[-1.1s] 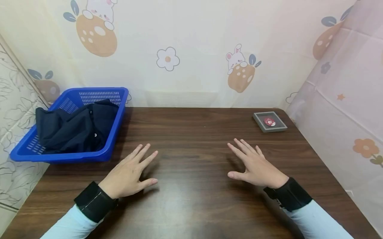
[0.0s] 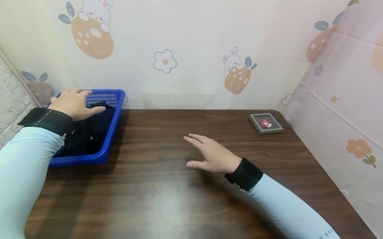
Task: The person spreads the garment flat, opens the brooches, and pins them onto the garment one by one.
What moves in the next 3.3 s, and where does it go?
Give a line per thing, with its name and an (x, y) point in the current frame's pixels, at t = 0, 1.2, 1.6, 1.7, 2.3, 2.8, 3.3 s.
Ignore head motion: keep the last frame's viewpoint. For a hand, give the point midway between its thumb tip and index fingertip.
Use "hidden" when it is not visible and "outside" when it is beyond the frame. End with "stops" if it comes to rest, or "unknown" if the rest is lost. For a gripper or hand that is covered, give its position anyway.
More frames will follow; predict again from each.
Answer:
navy button-up shirt: (86, 135) (101, 123) (101, 124) (100, 124) (99, 125) (92, 122) hidden
left hand: (102, 98) (101, 125) unknown

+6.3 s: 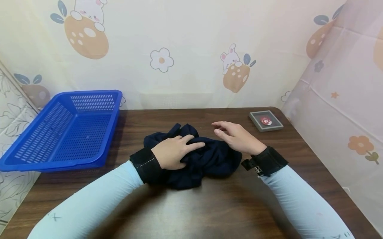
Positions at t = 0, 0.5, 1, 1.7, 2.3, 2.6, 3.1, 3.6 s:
navy button-up shirt: (199, 158) (189, 158) (189, 158) (188, 159) (187, 156) (187, 154) (186, 150) hidden
left hand: (201, 156) (194, 123) (186, 114) (181, 128) (192, 122) (196, 118) (196, 105) unknown
right hand: (219, 128) (212, 129) (209, 134) (207, 139) (207, 140) (207, 140) (211, 135) unknown

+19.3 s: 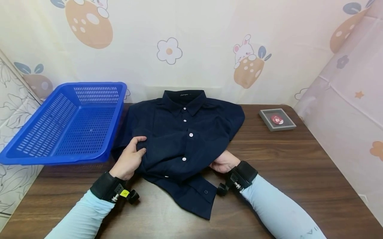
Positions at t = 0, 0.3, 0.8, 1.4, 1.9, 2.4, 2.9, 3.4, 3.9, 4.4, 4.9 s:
navy button-up shirt: (183, 141) (184, 140) (184, 139) (186, 142) (187, 145) (187, 145) (187, 145) (187, 144) (187, 141) (189, 145) (190, 154)
left hand: (150, 143) (146, 140) (141, 141) (139, 136) (130, 150) (146, 170) (146, 171) (150, 163) (146, 142) (141, 134) (140, 154)

